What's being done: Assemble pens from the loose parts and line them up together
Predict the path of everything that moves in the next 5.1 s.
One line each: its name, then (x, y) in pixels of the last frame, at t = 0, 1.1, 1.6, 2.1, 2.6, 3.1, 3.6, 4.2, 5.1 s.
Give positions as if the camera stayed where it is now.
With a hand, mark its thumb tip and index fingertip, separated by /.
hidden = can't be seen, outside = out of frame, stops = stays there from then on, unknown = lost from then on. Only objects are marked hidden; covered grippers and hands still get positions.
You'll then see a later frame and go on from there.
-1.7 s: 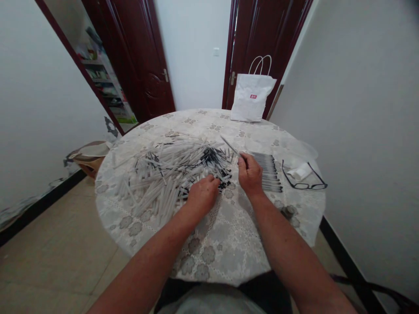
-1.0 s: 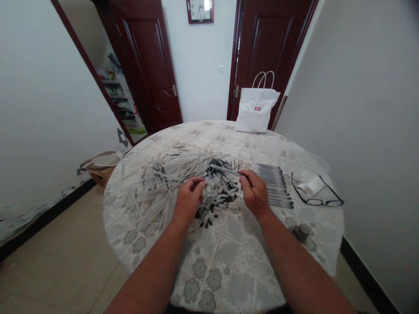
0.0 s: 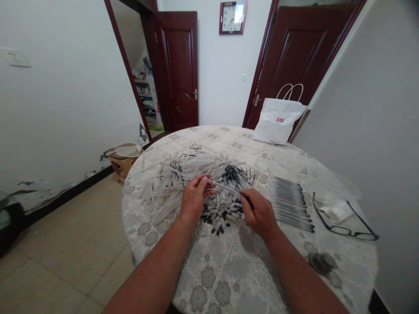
translucent pen with black tip: (228, 188) (222, 191) (234, 196) (288, 223) (285, 221) (286, 222) (299, 232) stops
left hand: (208, 178)/(209, 177) (208, 178)/(209, 178) (230, 192)/(231, 192) (224, 188)/(225, 192) (223, 188)/(224, 192) (218, 185)/(220, 190) (214, 184)/(216, 185) (217, 186)/(219, 188) (216, 181)/(215, 184)
right hand: (243, 200)/(237, 194) (235, 203)/(230, 197) (238, 204)/(236, 204) (297, 229)/(297, 230) (291, 225)/(292, 226) (292, 223)/(293, 224) (237, 206)/(236, 201) (241, 198)/(240, 193) (246, 204)/(250, 207)

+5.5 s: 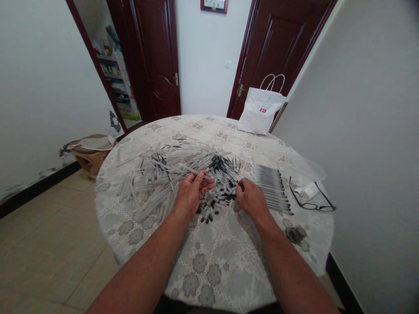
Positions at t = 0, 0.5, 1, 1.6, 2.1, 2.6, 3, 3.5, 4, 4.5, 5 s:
translucent pen barrel: (196, 174) (188, 172) (191, 174) (207, 183) (201, 182) (196, 175) (197, 176) (204, 179) (206, 181) stops
thin black ink refill: (227, 179) (225, 178) (224, 179) (216, 184) hidden hidden hidden hidden hidden hidden hidden
small black pen tip: hidden hidden hidden hidden hidden hidden (220, 202) (227, 184) (225, 183) stops
left hand: (204, 173)/(204, 175) (196, 170)/(198, 172) (202, 172)/(202, 174) (222, 188)/(222, 186) (212, 179)/(213, 181) (204, 172)/(206, 176) (206, 175)/(206, 175) (215, 181)/(215, 180) (218, 184)/(217, 180) (219, 185)/(219, 182) (220, 186)/(220, 183)
right hand: (240, 187)/(238, 188) (243, 184)/(239, 186) (241, 184)/(239, 187) (231, 191)/(228, 188) (227, 198)/(226, 197) (223, 211)/(219, 208) (221, 207)/(220, 206) (228, 186)/(228, 185) (228, 187)/(227, 184) (227, 188)/(227, 186) (228, 189)/(227, 189)

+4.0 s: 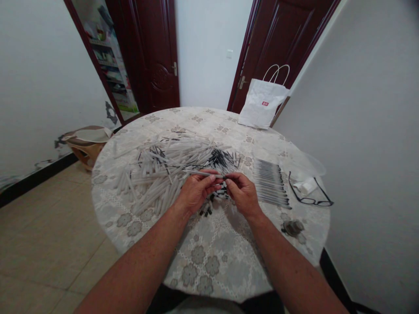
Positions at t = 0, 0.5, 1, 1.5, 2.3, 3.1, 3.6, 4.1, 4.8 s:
translucent pen barrel: (206, 174) (205, 176) (205, 175) (207, 175) (207, 176) (210, 177) (238, 165) stops
left hand: (217, 178)/(217, 174) (218, 178)/(218, 175) (219, 180)/(220, 177) (219, 180)/(219, 177) (218, 179)/(219, 178) (220, 179)/(220, 180) (226, 199)/(229, 196) (224, 199)/(223, 199) (225, 198)/(225, 199)
right hand: (227, 181)/(226, 178) (227, 182)/(226, 180) (227, 183)/(227, 183) (227, 183)/(225, 185) (226, 185)/(226, 183) (228, 184)/(227, 194) (247, 174)/(245, 173) stops

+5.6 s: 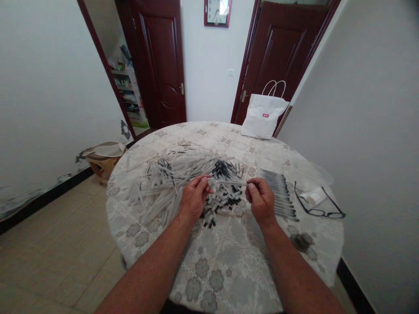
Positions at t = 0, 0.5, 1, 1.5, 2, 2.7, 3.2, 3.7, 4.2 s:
translucent pen barrel: (229, 182) (229, 183) (221, 185) (214, 189) (225, 187) (275, 215) (271, 214) (283, 219) (283, 219)
left hand: (208, 179)/(210, 177) (210, 180)/(211, 180) (204, 177)/(204, 174) (202, 176)/(203, 175) (218, 183)/(219, 182) (220, 191)/(222, 191) (213, 186)/(214, 186) stops
right hand: (250, 185)/(248, 185) (248, 185)/(246, 185) (231, 196)/(227, 191) (224, 198)/(220, 197) (230, 195)/(227, 194) (285, 216)/(285, 216) (278, 214)/(277, 215) (233, 196)/(233, 194) (234, 187)/(235, 184)

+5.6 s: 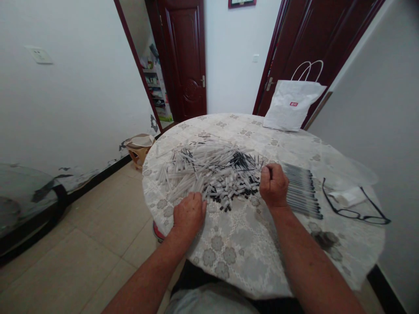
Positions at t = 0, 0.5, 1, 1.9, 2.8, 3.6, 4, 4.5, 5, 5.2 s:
translucent pen barrel: hidden (213, 177) (213, 162) (217, 164) (216, 163) (215, 163) (221, 163) (225, 168) (220, 165) (220, 165)
thin black ink refill: (256, 170) (253, 165) (253, 164) (248, 166) (246, 165) (247, 165) (245, 164) (234, 170) hidden hidden
left hand: (204, 202)/(200, 204) (224, 179)/(223, 177) (223, 164)/(224, 161) (219, 161)/(221, 163) (217, 161)/(219, 162) (217, 161)/(220, 162) (216, 160)/(219, 161) (228, 166)/(230, 167) (221, 162)/(225, 164) (222, 163)/(224, 165)
right hand: (265, 170)/(264, 171) (272, 163)/(270, 167) (273, 163)/(271, 168) (268, 164)/(267, 170) (266, 164)/(266, 169) (267, 164)/(267, 168) (266, 164)/(266, 166) (245, 172)/(246, 174) (251, 194)/(248, 195) (252, 198)/(248, 199)

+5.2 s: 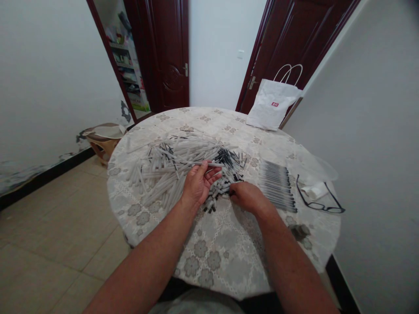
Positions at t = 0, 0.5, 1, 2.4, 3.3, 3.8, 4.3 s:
translucent pen barrel: (205, 164) (208, 165) (209, 166) (213, 169) stops
left hand: (208, 162)/(210, 164) (210, 163)/(208, 165) (212, 164)/(209, 165) (215, 165)/(213, 168) stops
right hand: (236, 198)/(233, 199) (230, 174)/(229, 173) (230, 174)/(229, 171) (230, 173)/(228, 181) (232, 172)/(231, 184) (232, 173)/(230, 178) (231, 173)/(231, 179)

